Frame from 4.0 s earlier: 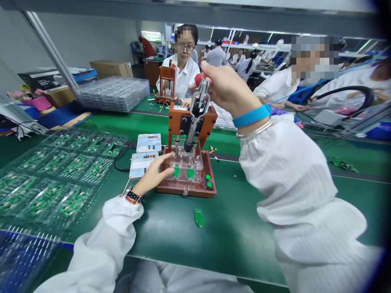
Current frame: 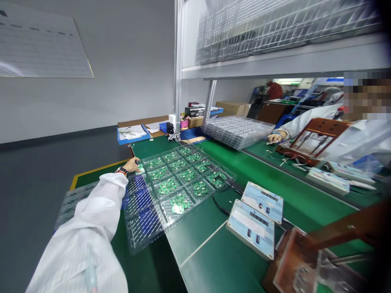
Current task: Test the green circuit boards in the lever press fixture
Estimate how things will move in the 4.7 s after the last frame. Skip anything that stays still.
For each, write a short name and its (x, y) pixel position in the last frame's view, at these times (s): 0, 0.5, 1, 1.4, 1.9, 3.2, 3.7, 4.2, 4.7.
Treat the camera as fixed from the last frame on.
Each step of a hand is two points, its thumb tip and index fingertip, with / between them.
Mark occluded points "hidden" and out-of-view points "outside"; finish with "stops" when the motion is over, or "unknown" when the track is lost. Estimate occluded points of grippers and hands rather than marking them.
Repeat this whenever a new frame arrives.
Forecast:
green circuit board: (139, 165) (147, 162) (172, 203) (208, 261) outside outside outside outside outside
left hand: (143, 165)/(141, 163) (153, 163)/(151, 160) outside outside outside outside outside outside outside

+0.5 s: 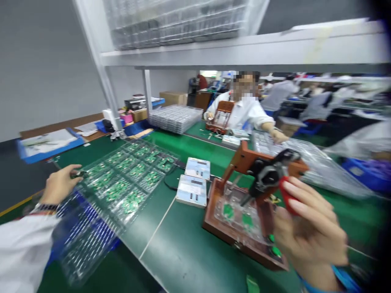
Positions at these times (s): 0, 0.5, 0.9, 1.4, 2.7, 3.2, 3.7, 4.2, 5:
red-handled press lever: hidden (295, 205) (296, 205) (287, 126) stops
green circuit board: (229, 212) (229, 212) (229, 212) (229, 212) (230, 214) (314, 253) (322, 259) stops
green circuit board: (247, 221) (247, 221) (247, 221) (247, 221) hidden (314, 253) (322, 259) stops
green circuit board: (78, 173) (120, 205) (162, 237) (231, 288) (227, 276) (223, 272) (211, 261) (228, 210) (230, 213)
green circuit board: hidden hidden hidden outside outside outside outside (249, 278) (256, 225)
left hand: (87, 172)/(84, 170) outside outside outside/(248, 276) (228, 291)/(237, 267) (219, 279)/(234, 261) (212, 267)/(223, 249) (231, 216)/(234, 211) (229, 215)/(234, 194)

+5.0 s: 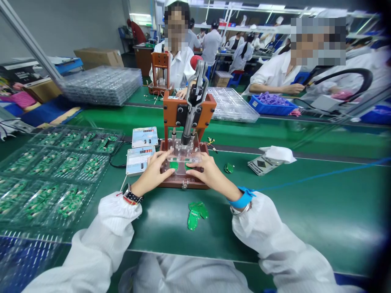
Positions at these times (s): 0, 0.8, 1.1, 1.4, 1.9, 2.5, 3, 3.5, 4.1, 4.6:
red-handled press lever: (195, 62) (195, 55) (193, 135) (194, 136) (192, 136) (198, 141) stops
bunch of green circuit boards: hidden hidden hidden hidden hidden hidden hidden hidden (61, 211) (70, 209)
left hand: (173, 168)/(174, 150) (149, 147)/(147, 140) (154, 164)/(153, 138) (153, 163)/(155, 140) (145, 168)/(150, 138) (124, 182)/(117, 159) (77, 206)/(75, 192) (83, 198)/(77, 185) (75, 210)/(69, 196) (76, 215)/(75, 193)
right hand: (186, 172)/(185, 167) (200, 21)/(184, 45) (192, 138)/(185, 135) (189, 141)/(184, 139) (188, 144)/(183, 140) (180, 145)/(183, 147) (179, 145)/(186, 144) (177, 145)/(185, 150) (179, 144)/(183, 142) (178, 143)/(184, 139)

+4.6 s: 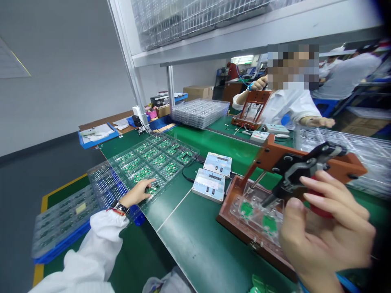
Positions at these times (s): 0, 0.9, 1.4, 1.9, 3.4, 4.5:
red-handled press lever: (319, 203) (318, 202) (321, 209) (363, 103) (342, 112) (342, 112)
green circuit board: (246, 209) (246, 209) (246, 209) (246, 209) (296, 247) outside
green circuit board: (269, 224) (269, 224) (269, 224) (269, 224) (306, 256) outside
bunch of green circuit boards: (150, 189) (148, 183) (235, 271) (247, 278) (243, 279) (238, 277)
green circuit board: hidden hidden hidden hidden (221, 267) (219, 234)
left hand: (152, 195)/(156, 180) (158, 187)/(158, 182) (233, 282)/(241, 259) outside (218, 268)/(235, 265) (225, 244)/(238, 227)
right hand: (282, 195)/(301, 197) (291, 199)/(303, 197) (295, 203)/(299, 195) (379, 74)/(352, 80) (296, 258)/(288, 240) outside/(239, 275)

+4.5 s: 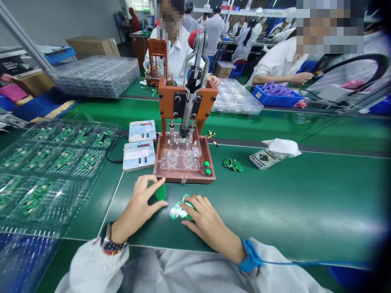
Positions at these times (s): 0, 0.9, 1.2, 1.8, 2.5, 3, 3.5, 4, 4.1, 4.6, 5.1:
red-handled press lever: (194, 39) (194, 39) (194, 39) (194, 39) (196, 23) (191, 119) (194, 120) stops
bunch of green circuit boards: (180, 210) (179, 207) (179, 207) (179, 207) (179, 207) (179, 207) (174, 212) (177, 215) (177, 216) (180, 219) hidden
green circuit board: (161, 192) (172, 161) stops
green circuit board: (189, 208) (190, 165) (189, 161) stops
left hand: (164, 198)/(167, 179) (176, 165)/(176, 153) (175, 164)/(177, 154) (173, 165)/(177, 149) (148, 150)/(147, 138) (151, 164)/(153, 136) (143, 161)/(145, 136) (142, 163)/(146, 137) (142, 163)/(146, 139) (136, 178)/(134, 156) (179, 228)/(180, 196)
right hand: (183, 220)/(180, 208) (186, 168)/(180, 159) (184, 167)/(182, 156) (187, 165)/(184, 156) outside/(183, 4) (197, 133)/(171, 125) (177, 216)/(171, 212) (175, 213)/(172, 220) (173, 213)/(171, 221) (186, 224)/(173, 213) (187, 209)/(177, 199)

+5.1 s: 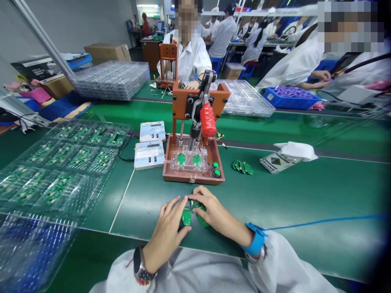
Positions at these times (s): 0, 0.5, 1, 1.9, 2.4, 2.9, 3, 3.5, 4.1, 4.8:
red-handled press lever: (208, 120) (208, 120) (208, 120) (208, 120) (208, 120) (208, 120) (208, 120) (242, 17) (207, 47) (207, 47)
green circuit board: (196, 160) (196, 160) (196, 160) (196, 160) (196, 160) (196, 160) (196, 160) (196, 160) (196, 161) (220, 160)
green circuit board: (186, 216) (181, 215) (180, 215) (183, 216) (182, 215) (182, 213) (182, 213) (182, 212) (169, 202) (161, 175)
green circuit board: (195, 203) (193, 201) (189, 215) (190, 212) (189, 211) (188, 209) (189, 210) (189, 209) (177, 199) (170, 172)
green circuit board: hidden hidden (201, 212) (212, 199) (197, 205) stops
left hand: (187, 226)/(189, 195) (182, 223)/(184, 195) (181, 224)/(186, 197) (188, 221)/(194, 200) (186, 218)/(192, 201) (186, 218)/(191, 198) (187, 219)/(192, 199) (186, 218)/(191, 200) (175, 206)/(181, 193) (170, 178)/(166, 156)
right hand: (195, 209)/(185, 199) (195, 200)/(188, 196) (204, 221)/(195, 218) (216, 199)/(213, 196) (206, 217)/(200, 212) (208, 212)/(201, 200) (211, 200)/(207, 182) outside (198, 167)/(196, 161) (180, 164)/(174, 157)

